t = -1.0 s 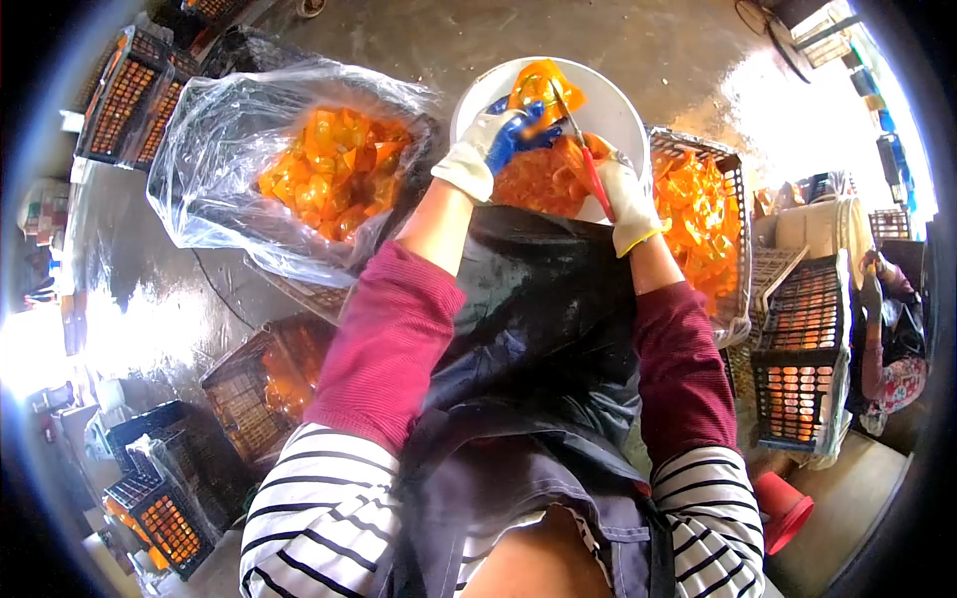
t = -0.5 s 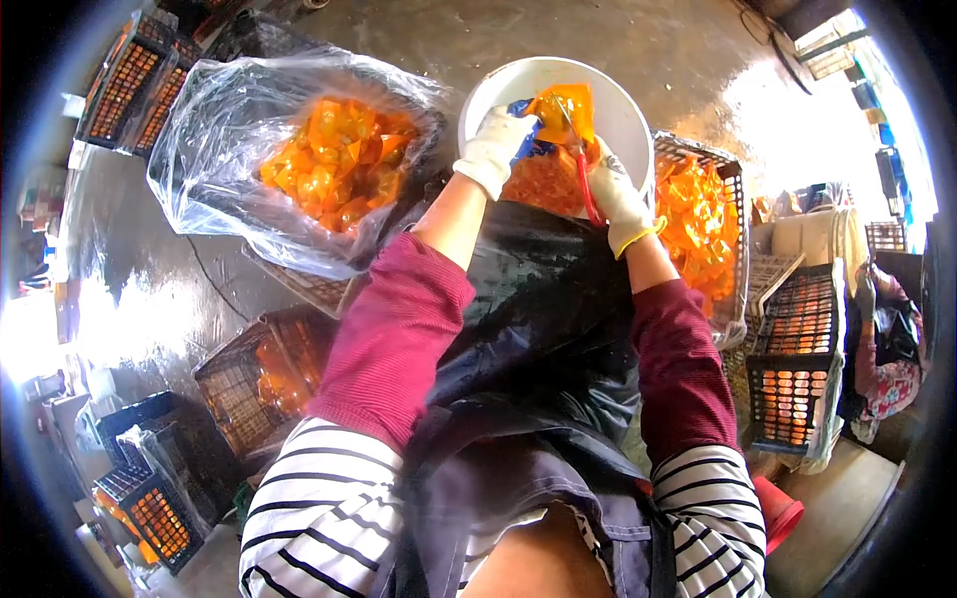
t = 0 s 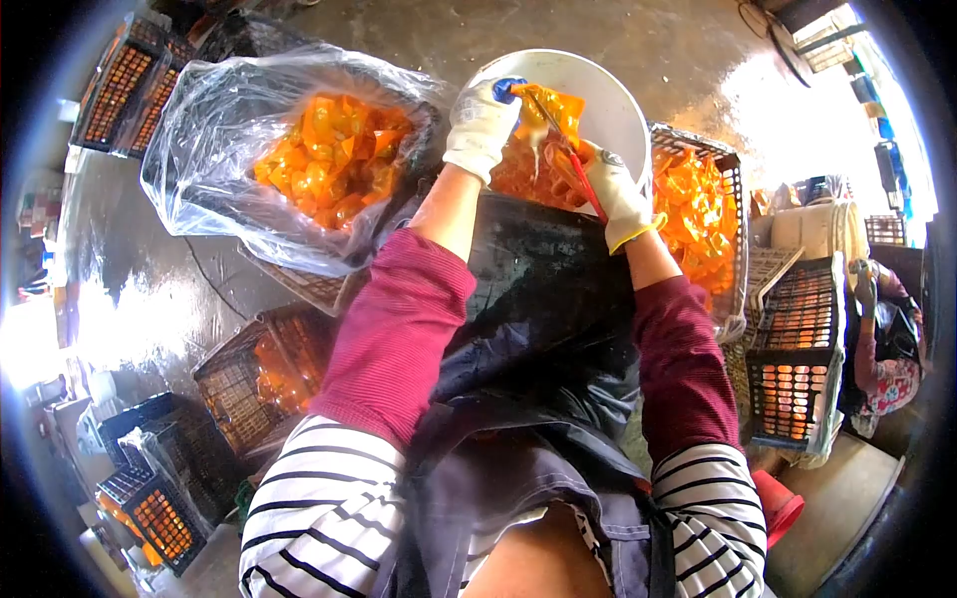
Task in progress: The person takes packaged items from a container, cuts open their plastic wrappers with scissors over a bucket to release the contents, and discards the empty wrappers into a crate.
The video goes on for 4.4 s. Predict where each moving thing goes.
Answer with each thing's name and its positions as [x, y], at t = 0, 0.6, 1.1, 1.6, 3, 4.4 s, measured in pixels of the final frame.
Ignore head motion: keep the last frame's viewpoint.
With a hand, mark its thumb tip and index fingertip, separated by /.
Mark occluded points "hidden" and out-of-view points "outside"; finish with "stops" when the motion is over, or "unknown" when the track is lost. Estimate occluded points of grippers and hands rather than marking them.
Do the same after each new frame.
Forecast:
red-handled scissors: [573, 154] [578, 149] [657, 164] [633, 157] [570, 154] [575, 153]
orange plastic packet: hidden hidden hidden [359, 143] [525, 94] [540, 94]
left hand: [521, 91]/[512, 84] [535, 98]/[527, 93] [379, 135]/[363, 122] [338, 131]/[351, 133] [513, 64]/[524, 62] [530, 100]/[524, 84]
right hand: [566, 154]/[565, 142] [582, 148]/[578, 141] [699, 142]/[656, 120] [653, 117]/[619, 110] [553, 156]/[547, 149] [557, 152]/[561, 144]

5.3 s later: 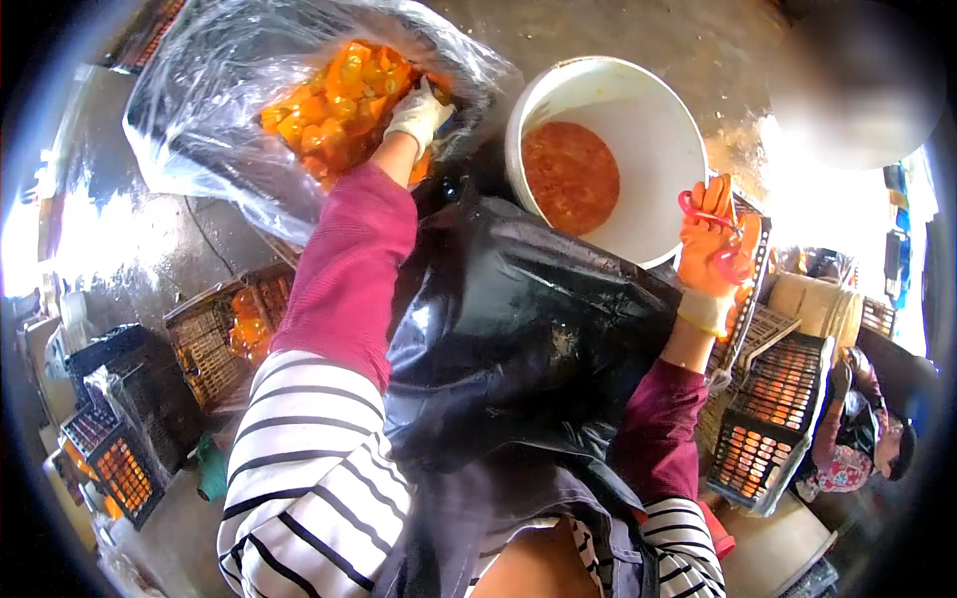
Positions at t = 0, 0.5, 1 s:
red-handled scissors: [718, 232] [688, 222] [641, 211]
orange plastic packet: hidden [407, 89] [583, 82]
left hand: [455, 107]/[419, 74] [384, 77]/[407, 68] [579, 102]/[575, 76]
right hand: [758, 220]/[729, 191] [720, 183]/[687, 162] [622, 201]/[621, 180]

